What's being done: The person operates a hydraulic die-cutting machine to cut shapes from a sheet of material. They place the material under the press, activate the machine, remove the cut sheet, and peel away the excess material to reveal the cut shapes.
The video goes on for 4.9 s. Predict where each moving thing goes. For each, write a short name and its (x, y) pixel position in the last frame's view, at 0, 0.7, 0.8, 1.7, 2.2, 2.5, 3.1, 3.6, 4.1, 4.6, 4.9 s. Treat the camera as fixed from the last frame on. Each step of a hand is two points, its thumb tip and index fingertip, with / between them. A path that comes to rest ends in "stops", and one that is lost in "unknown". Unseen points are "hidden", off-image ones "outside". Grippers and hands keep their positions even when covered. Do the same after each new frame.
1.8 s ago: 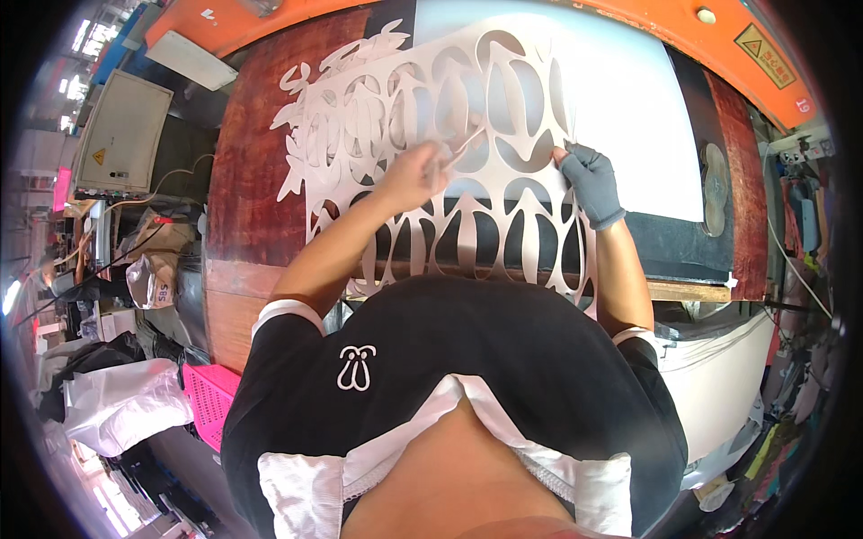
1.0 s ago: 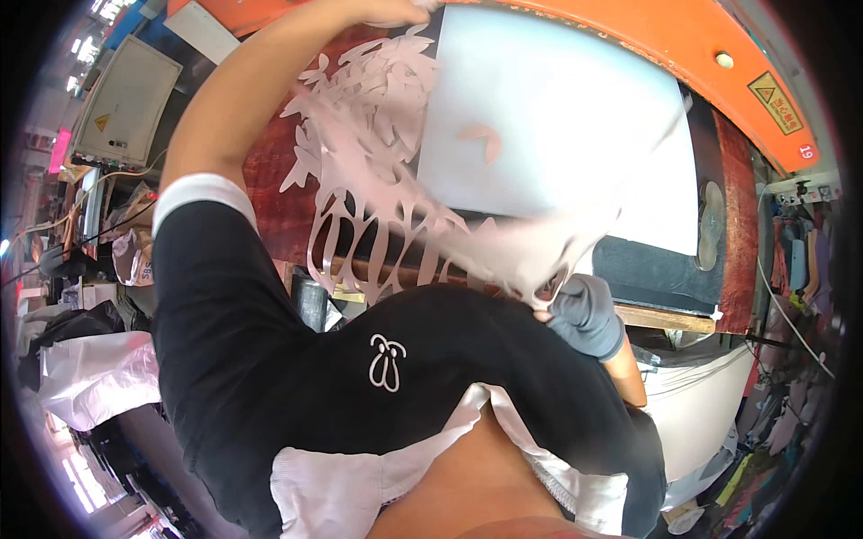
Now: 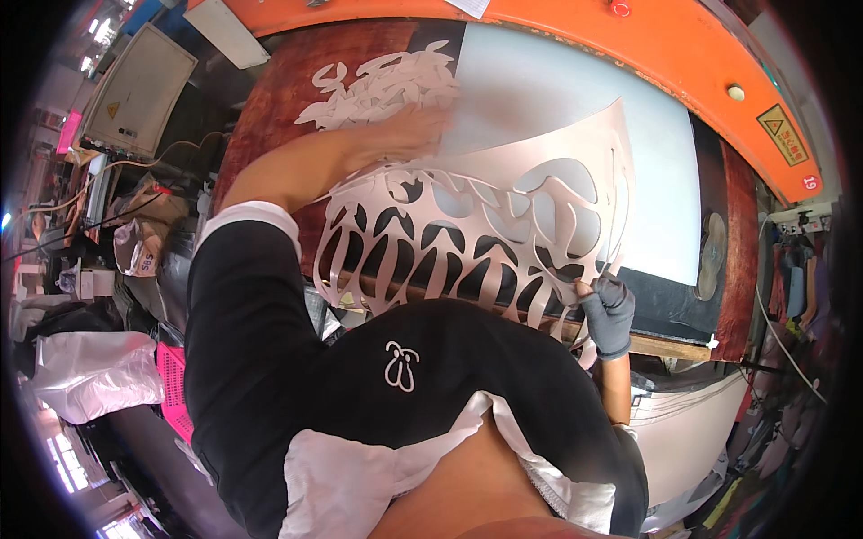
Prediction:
pale pink sheet with cut-out holes: (472, 229) (480, 221) (479, 224) (480, 219) (495, 208) (507, 198) (571, 217) (608, 227) (594, 189) (600, 141) (595, 142)
left hand: (438, 136)/(451, 117) (347, 139)/(341, 141) (351, 173)/(341, 171) (334, 160)/(327, 141) (360, 143)/(347, 135) (360, 115)/(362, 114) (353, 47)/(370, 40) (367, 32)/(385, 28) (604, 52)/outside (634, 60)/(659, 75) (608, 6)/(611, 28)
right hand: (581, 287)/(592, 299) (610, 251)/(611, 241) (641, 261)/(646, 253) (654, 286)/(652, 289) (654, 228)/(641, 224) (673, 192)/(672, 185) (723, 312)/(718, 316) (725, 291)/(722, 282) (699, 212)/(697, 207) (706, 177)/(702, 168) (710, 172)/(707, 167)

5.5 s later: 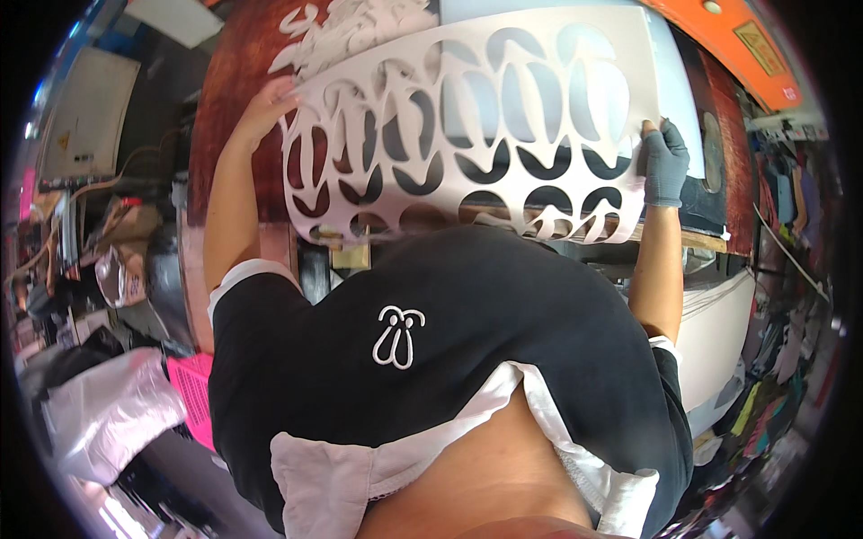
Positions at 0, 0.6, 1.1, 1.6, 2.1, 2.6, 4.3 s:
pale pink sheet with cut-out holes: (465, 148) (493, 170) (667, 209) (692, 276) (549, 487) outside outside
left hand: (298, 91)/(289, 76) (263, 145)/(270, 138) unknown
right hand: (648, 123)/(644, 117) (680, 155)/(676, 149) (804, 245)/(803, 238) (762, 464)/(765, 460) outside outside (256, 516)/(255, 511)

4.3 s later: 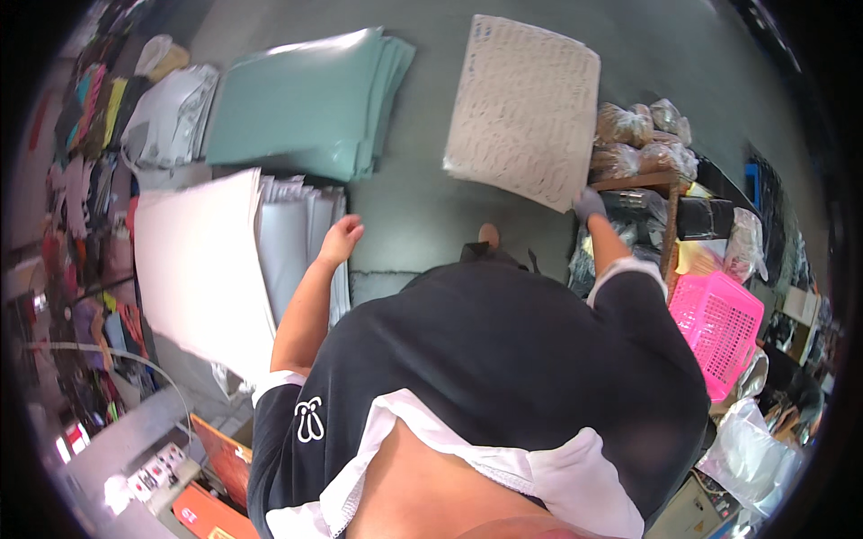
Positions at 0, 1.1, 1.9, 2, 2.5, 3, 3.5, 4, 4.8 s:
uncut pale pink sheet: (202, 269) (157, 292) (138, 297) (137, 300) (105, 345) (94, 353) (76, 340) (80, 335) (115, 345)
left hand: (360, 230)/(356, 220) (240, 332)/(245, 335) (215, 340)/(231, 344) (212, 339)/(230, 342) (139, 329)/(146, 328) (115, 340)/(117, 340) (84, 360)/(86, 370) (90, 365)/(96, 368) (141, 367)/(148, 362)
right hand: (571, 192)/(575, 193) (177, 204)/(180, 196) (143, 222)/(150, 212) (139, 227)/(146, 217) (123, 310)/(126, 303) (119, 307)/(119, 297) (117, 304)/(117, 295) (115, 293)/(114, 285) (141, 271)/(145, 263)

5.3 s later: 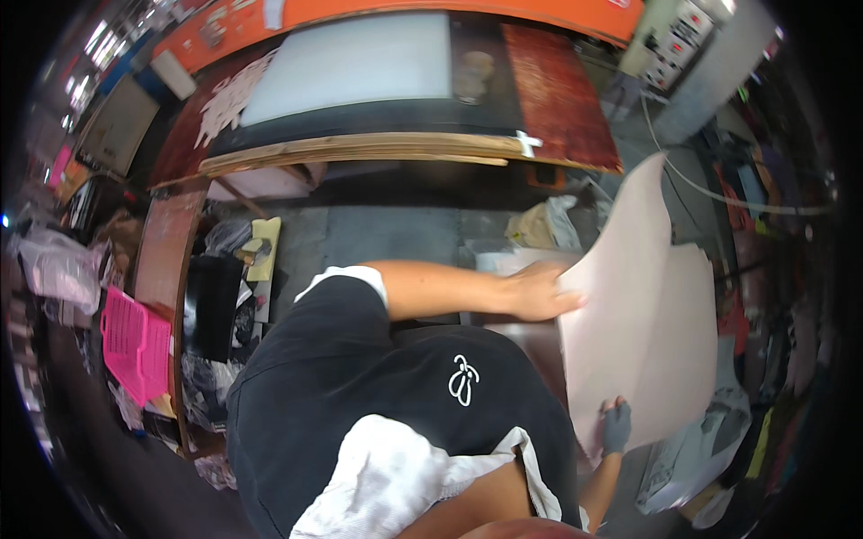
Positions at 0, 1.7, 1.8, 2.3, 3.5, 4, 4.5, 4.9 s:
uncut pale pink sheet: (620, 310) (291, 2) (317, 32) (323, 76) (364, 99) (353, 91) stops
crescent-shaped cut piece: hidden hidden hidden hidden (239, 50) (236, 46) (212, 59) (204, 62)
left hand: (578, 307)/(576, 297) (262, 89)/(266, 118) (264, 90)/(271, 106) (270, 118)/(275, 128) (226, 70)/(231, 78) (220, 68)/(228, 73) (198, 68)/(196, 58) (190, 71)/(186, 63)

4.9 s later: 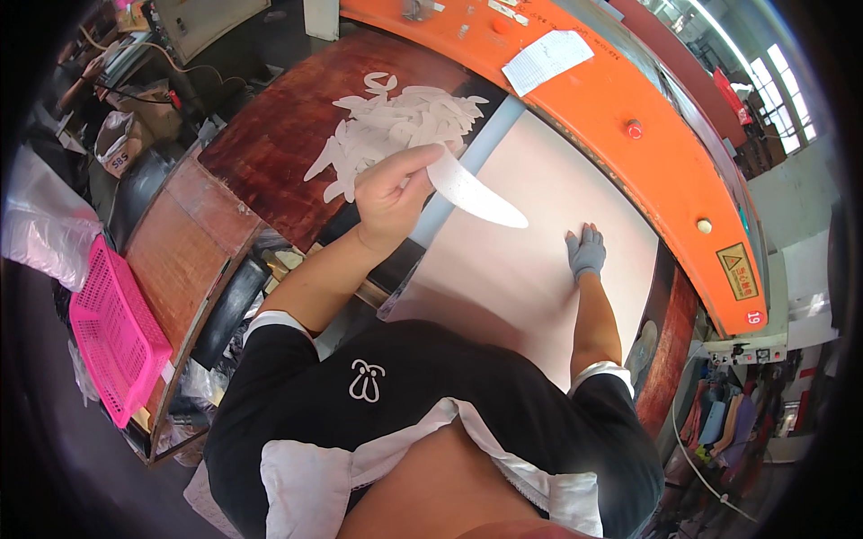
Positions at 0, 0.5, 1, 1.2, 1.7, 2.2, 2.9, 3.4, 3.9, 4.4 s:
crescent-shaped cut piece: (475, 195) (441, 193) (392, 152) (394, 130) (387, 133) hidden hidden hidden hidden hidden
crescent-shaped cut piece: hidden hidden hidden hidden hidden hidden (395, 165) (410, 175) (360, 175) hidden
left hand: (430, 166)/(437, 149) (407, 171)/(408, 153) (407, 171)/(414, 175) (408, 178)/(420, 186) (397, 187)/(406, 194) (391, 223)/(377, 199) (398, 186)/(396, 196) (412, 204)/(412, 212) (374, 189)/(361, 173) (421, 241)/(419, 253)
right hand: (568, 235)/(586, 226) (569, 235)/(587, 226) (570, 235)/(588, 226) (570, 235)/(588, 226) (570, 234)/(588, 225) (570, 234)/(589, 225) (570, 236)/(588, 227) (571, 234)/(588, 226) (589, 323)/(601, 312) (607, 389)/(611, 389)

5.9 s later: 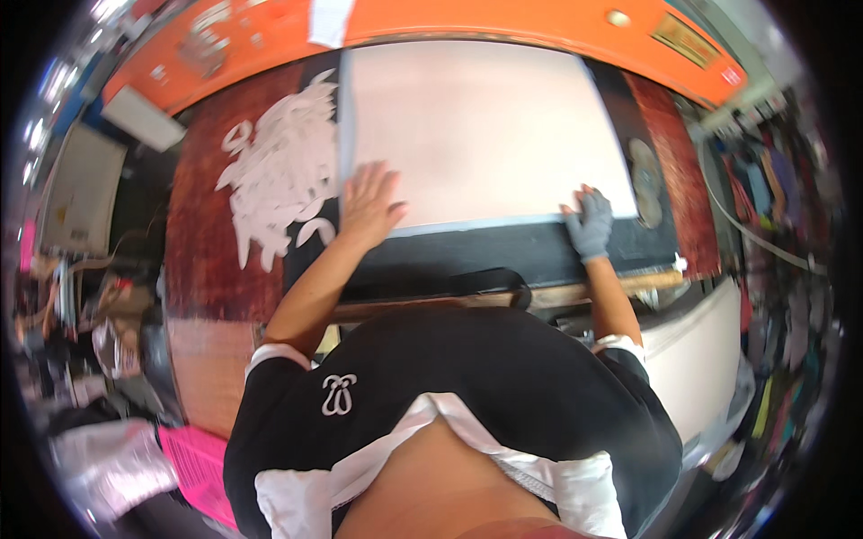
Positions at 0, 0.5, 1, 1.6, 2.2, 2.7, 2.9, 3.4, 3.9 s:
sole-shaped metal cutting die: (646, 182) (641, 175) (637, 171) (510, 152) (380, 159) (384, 163) (384, 163) (384, 163) (394, 164)
left hand: (404, 211)/(396, 179) (392, 211)/(387, 179) (382, 214)/(376, 182) (365, 212)/(366, 198) (371, 219)/(365, 203) (369, 222)/(367, 213) (368, 223)/(367, 214) (356, 189)/(351, 168) (365, 124)/(369, 108)
right hand: (565, 208)/(579, 196) (632, 196)/(649, 189) (624, 196)/(645, 183) (517, 169)/(523, 152) (396, 213)/(408, 167) (436, 299)/(434, 278) (492, 411)/(495, 406) (449, 245)/(459, 213) (399, 225)/(419, 177)

